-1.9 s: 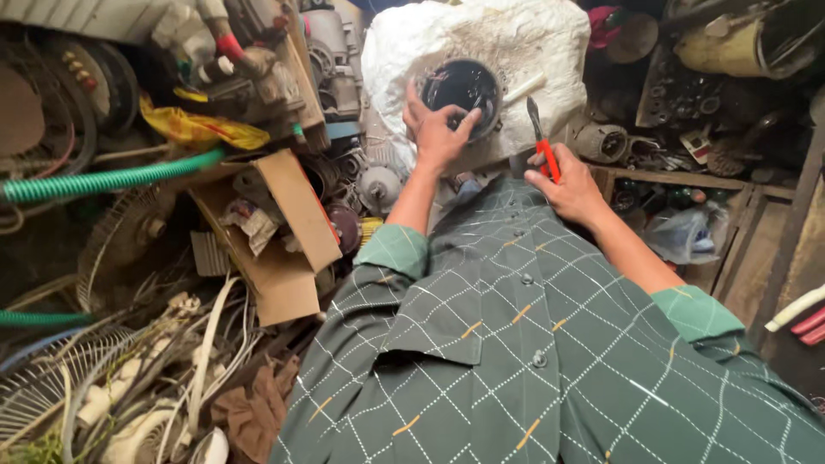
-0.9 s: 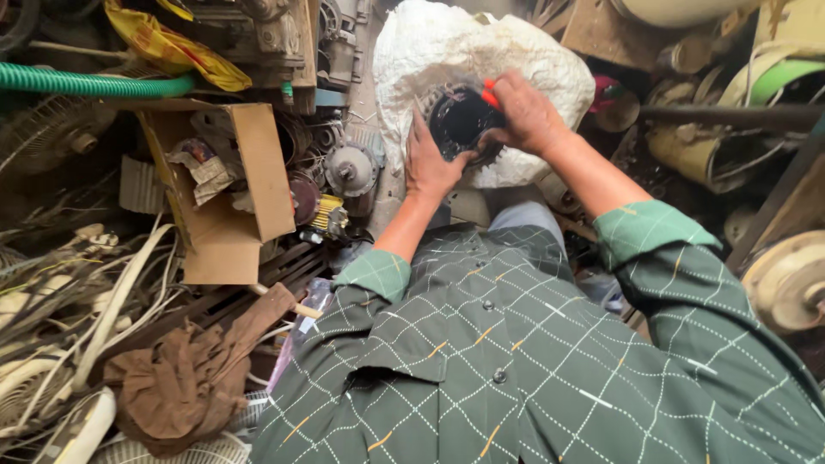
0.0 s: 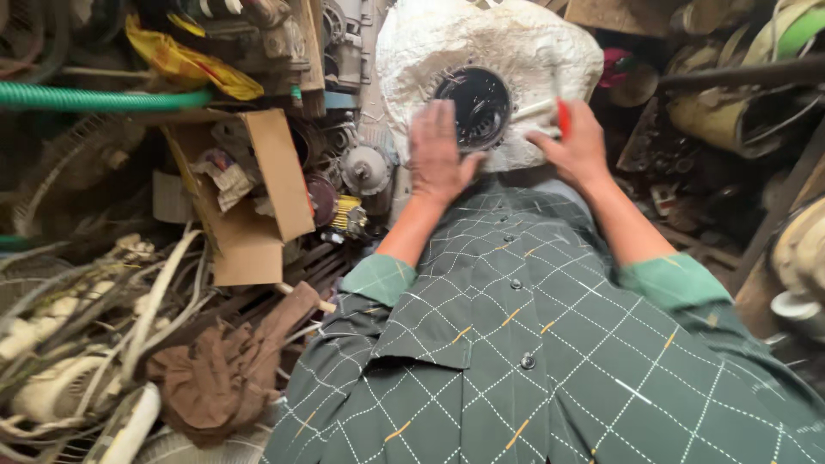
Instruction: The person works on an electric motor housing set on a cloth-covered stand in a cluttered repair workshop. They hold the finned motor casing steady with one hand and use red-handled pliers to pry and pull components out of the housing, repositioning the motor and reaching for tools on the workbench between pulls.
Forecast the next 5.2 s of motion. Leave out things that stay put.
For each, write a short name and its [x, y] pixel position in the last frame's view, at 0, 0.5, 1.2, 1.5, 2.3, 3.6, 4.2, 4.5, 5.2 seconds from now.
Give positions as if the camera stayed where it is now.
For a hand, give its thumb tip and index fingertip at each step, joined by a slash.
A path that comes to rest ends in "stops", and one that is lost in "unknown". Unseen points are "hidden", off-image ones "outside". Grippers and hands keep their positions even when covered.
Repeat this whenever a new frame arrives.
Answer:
finned motor housing: [470, 107] [467, 105] [472, 107] [468, 109] [475, 99] [452, 112] [460, 107] [471, 99] [479, 96]
red-handled cutting pliers: [562, 110] [592, 169] [578, 179] [574, 170] [544, 158] [555, 141] [514, 169] [509, 163] [525, 138]
left hand: [483, 157]/[443, 103] [482, 164]/[466, 108] [491, 159]/[491, 126] [483, 152]/[460, 115] [503, 127]/[486, 125] [467, 141]/[445, 142] [477, 121]/[463, 123] [486, 147]/[475, 125] [493, 146]/[480, 128]
right hand: [526, 137]/[555, 111] [558, 187]/[580, 186] [547, 198]/[569, 198] [555, 195]/[566, 189] [532, 180]/[537, 182] [556, 169]/[554, 166] [512, 187]/[503, 180] [514, 180]/[504, 179] [533, 149]/[528, 153]

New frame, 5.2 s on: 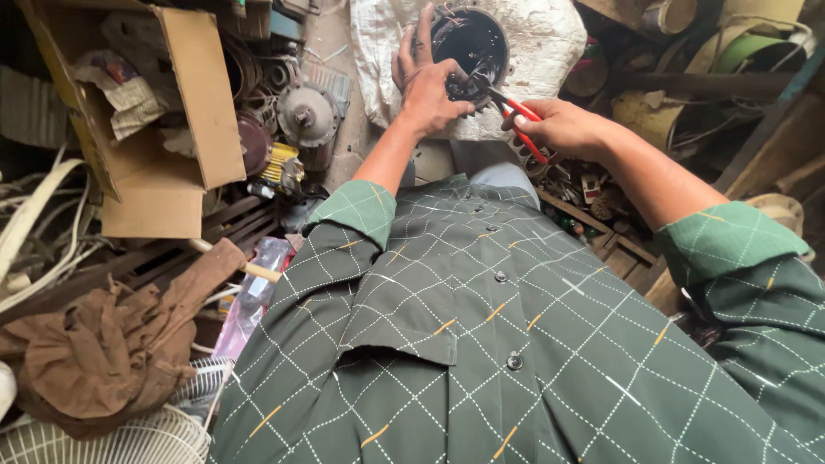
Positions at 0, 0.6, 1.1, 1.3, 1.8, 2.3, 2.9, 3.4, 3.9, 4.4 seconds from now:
finned motor housing: [465, 52] [467, 56] [464, 61] [465, 65] [468, 68] [462, 68] [450, 55] [447, 54] [437, 46] [440, 43]
red-handled cutting pliers: [508, 108] [507, 105] [509, 111] [508, 109] [522, 72] [538, 114] [556, 158] [583, 174] [579, 176] [584, 183]
left hand: [471, 111]/[461, 88] [471, 114]/[461, 92] [468, 119]/[459, 94] [469, 119]/[461, 92] [468, 106]/[455, 92] [477, 101]/[455, 64] [464, 70]/[444, 66] [443, 75]/[437, 52] [456, 43]/[429, 34] [455, 46]/[427, 51]
right hand: [516, 122]/[506, 126] [514, 117]/[516, 134] [515, 118]/[514, 138] [514, 118]/[514, 133] [494, 101]/[514, 87] unknown

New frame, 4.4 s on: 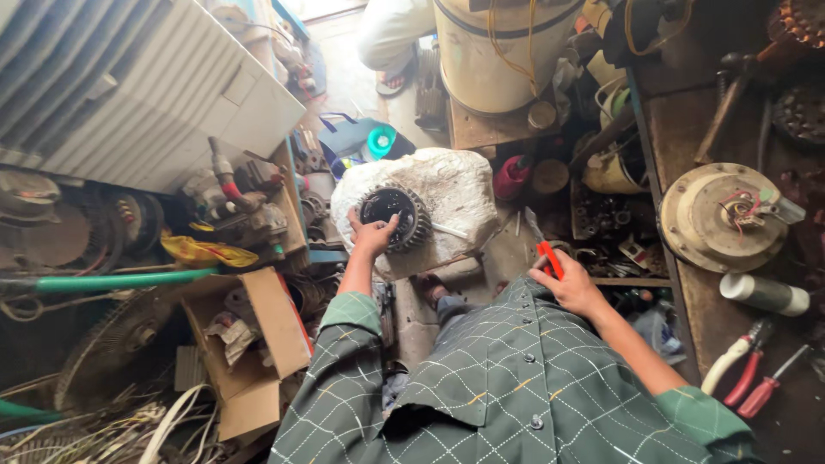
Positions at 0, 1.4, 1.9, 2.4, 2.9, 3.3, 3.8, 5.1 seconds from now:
finned motor housing: [393, 217] [411, 218] [403, 223] [401, 223] [395, 223] [396, 223] [395, 216] [415, 219]
red-handled cutting pliers: [544, 247] [439, 222] [433, 241] [449, 236] [453, 233] [446, 244] [444, 257] [454, 237]
left hand: [399, 213]/[392, 225] [429, 257]/[417, 235] [416, 241]/[412, 236] [417, 231]/[411, 235] [419, 234]/[411, 233] [408, 221]/[400, 225] [407, 214]/[394, 210] [432, 244]/[413, 233]
right hand: [532, 271]/[539, 266] [439, 237]/[439, 243] [434, 260]/[440, 249] [456, 262]/[458, 254] [458, 254]/[461, 249] [445, 257]/[446, 246] [434, 269]/[431, 258] [458, 241]/[464, 248]

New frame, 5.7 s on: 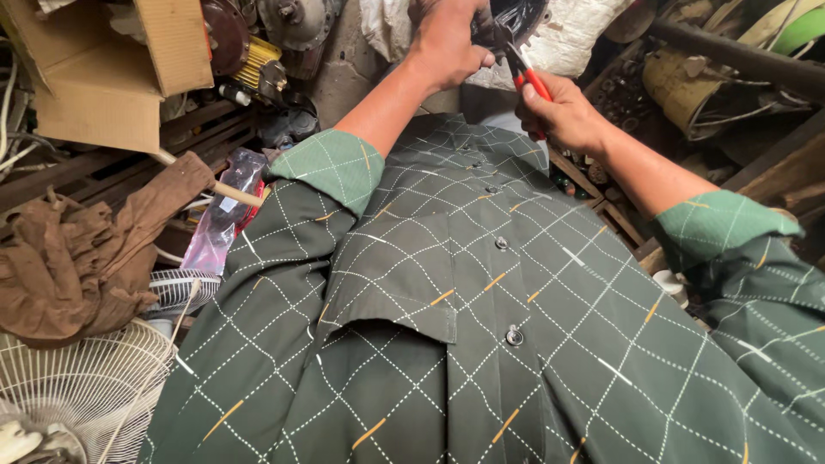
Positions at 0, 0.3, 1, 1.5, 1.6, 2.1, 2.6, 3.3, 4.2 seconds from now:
finned motor housing: [505, 21] [509, 15] [499, 28] [495, 18] outside outside outside outside [436, 4]
red-handled cutting pliers: [525, 75] [521, 79] [520, 70] [533, 46] [559, 34] outside [528, 63] [476, 75] [485, 72]
left hand: [493, 60]/[482, 23] [489, 60]/[481, 27] [488, 57]/[474, 17] [488, 48]/[474, 17] [489, 37]/[473, 13] outside [486, 0]/outside [455, 7]/outside [443, 18]/[437, 14]
right hand: [526, 86]/[520, 97] [527, 89]/[514, 104] [521, 84]/[518, 98] [524, 65]/[524, 74] [524, 54]/[540, 52] outside [507, 89]/[511, 79] [467, 98]/[463, 81] [484, 84]/[473, 90]

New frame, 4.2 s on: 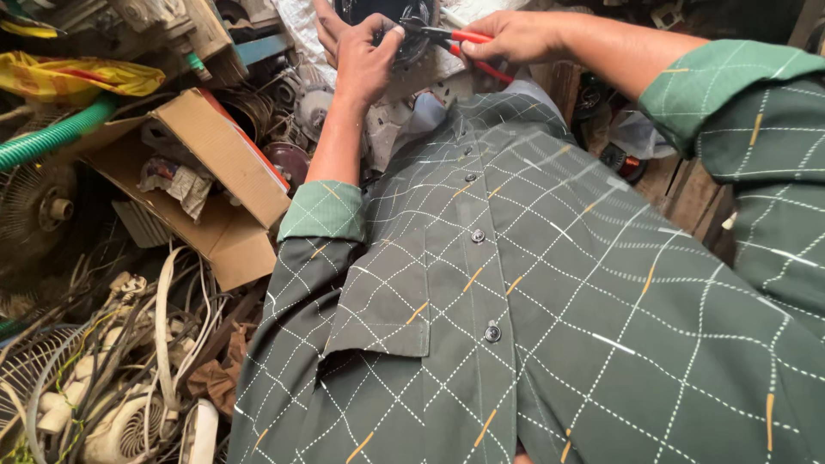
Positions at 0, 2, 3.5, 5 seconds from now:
finned motor housing: [387, 26] [399, 20] outside outside
red-handled cutting pliers: [462, 43] outside [733, 255] [740, 250]
left hand: [398, 31]/[394, 31] [399, 30]/outside [348, 33]/outside [349, 51]/[291, 26]
right hand: [466, 53]/[464, 64] [481, 13]/outside [726, 201]/[738, 210] unknown

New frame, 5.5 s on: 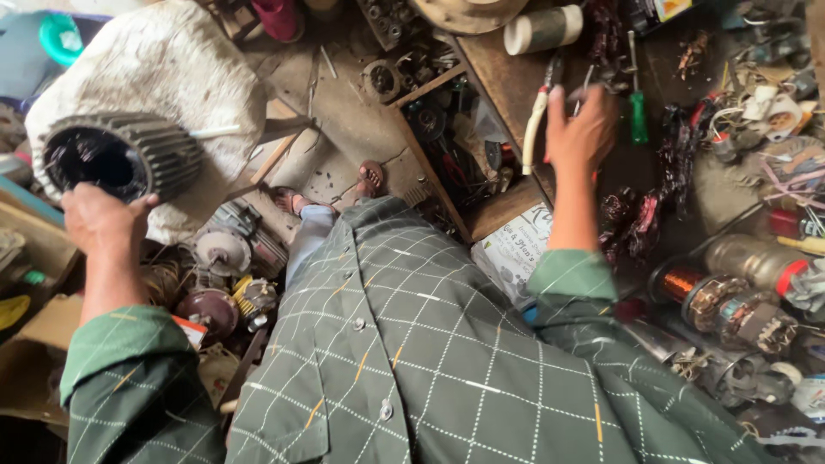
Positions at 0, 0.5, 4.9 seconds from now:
finned motor housing: [119, 159] [133, 145] hidden
pliers with cream and red handles: [540, 113] [543, 135] [201, 157]
left hand: [157, 199]/[96, 202] [179, 180]/[108, 162] unknown
right hand: [556, 89]/[580, 96] [536, 127]/[532, 124] [234, 183]/[216, 160]

